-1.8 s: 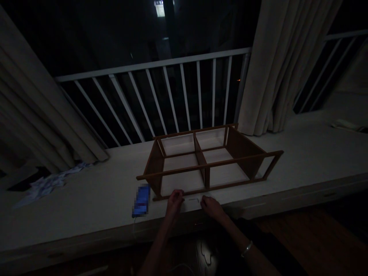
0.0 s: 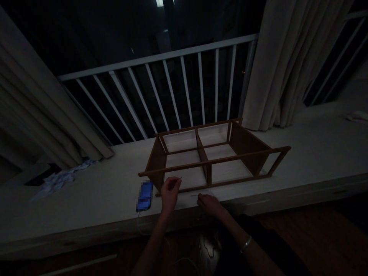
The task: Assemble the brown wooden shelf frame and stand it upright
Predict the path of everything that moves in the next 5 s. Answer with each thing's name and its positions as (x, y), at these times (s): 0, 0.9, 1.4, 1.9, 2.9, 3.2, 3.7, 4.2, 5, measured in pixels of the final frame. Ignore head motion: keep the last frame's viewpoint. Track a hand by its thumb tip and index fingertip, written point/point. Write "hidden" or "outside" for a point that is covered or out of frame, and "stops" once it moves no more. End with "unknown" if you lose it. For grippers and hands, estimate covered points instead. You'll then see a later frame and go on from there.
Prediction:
small metal screw: (181, 178) (175, 172) hidden hidden hidden hidden hidden hidden hidden
left hand: (181, 182)/(179, 181) (177, 173)/(176, 172) (176, 171)/(171, 168) (176, 169)/(172, 170) (177, 170)/(171, 170) (177, 172)/(171, 169) stops

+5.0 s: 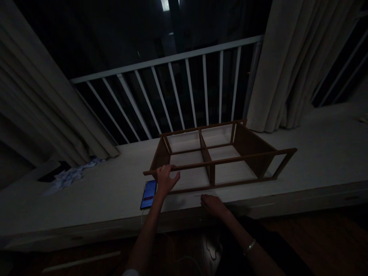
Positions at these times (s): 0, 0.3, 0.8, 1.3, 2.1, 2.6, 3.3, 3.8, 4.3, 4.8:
small metal screw: hidden hidden (180, 170) (180, 170) (180, 169) (181, 170) (182, 170) (182, 171) (196, 171) (213, 167)
left hand: (178, 172)/(176, 167) (179, 174)/(175, 168) (182, 170)/(179, 170) (182, 171)/(180, 170) (181, 170)/(180, 170) (182, 171)/(181, 170) (183, 172)/(182, 170) (184, 174)/(184, 173) (199, 178)/(200, 176) (215, 174)/(216, 172)

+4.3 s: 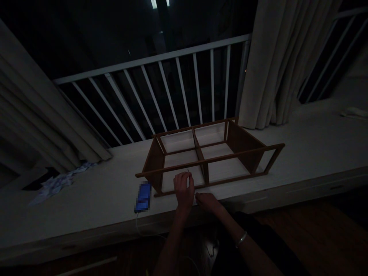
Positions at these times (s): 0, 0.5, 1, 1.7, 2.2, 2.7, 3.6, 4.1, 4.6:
small metal screw: (188, 171) (204, 166) hidden hidden hidden hidden hidden hidden hidden
left hand: (191, 178)/(192, 175) (207, 173)/(208, 171) (205, 170)/(207, 168) (206, 166)/(203, 163) (202, 165)/(199, 163) (202, 164)/(199, 163) (202, 163)/(198, 163) (203, 164)/(200, 160) (204, 164)/(201, 155)
right hand: (199, 200)/(198, 199) (200, 201)/(199, 201) (202, 199)/(199, 199) (200, 199)/(198, 198) (199, 199)/(198, 198) (211, 176)/(208, 175) (208, 162)/(206, 158) stops

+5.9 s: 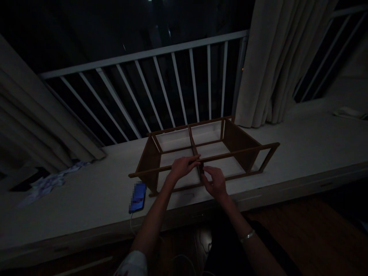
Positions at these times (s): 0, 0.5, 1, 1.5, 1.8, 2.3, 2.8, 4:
small metal hex key: (188, 194) (188, 194) (188, 194) (188, 194) (191, 193) (192, 192) (192, 191) (211, 164)
right hand: (204, 176)/(203, 171) (194, 194)/(192, 192) (196, 194)/(194, 194) (198, 196)/(195, 190) (197, 194)/(194, 190) (197, 195)/(194, 191) (194, 192)/(190, 189) (213, 163)/(214, 160)

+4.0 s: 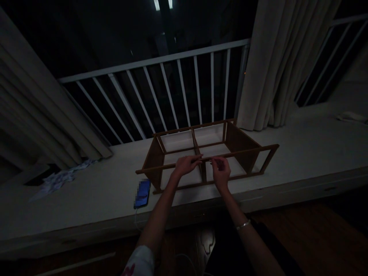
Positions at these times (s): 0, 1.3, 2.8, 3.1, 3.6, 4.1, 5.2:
small metal hex key: (212, 162) (205, 162) (203, 160) (203, 160) (203, 161) (203, 163) (206, 163)
right hand: (213, 160)/(215, 158) (206, 165)/(211, 165) (206, 165)/(206, 163) (207, 164)/(207, 163) (207, 164)/(208, 164) (207, 165)/(208, 166) (207, 164)/(213, 162)

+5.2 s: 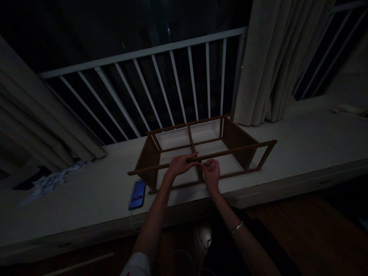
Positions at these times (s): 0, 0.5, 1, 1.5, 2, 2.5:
right hand: (202, 164)/(209, 161) (202, 164)/(207, 163) (201, 165)/(202, 165) (200, 166)/(200, 165) (200, 166)/(199, 164) (200, 164)/(201, 161)

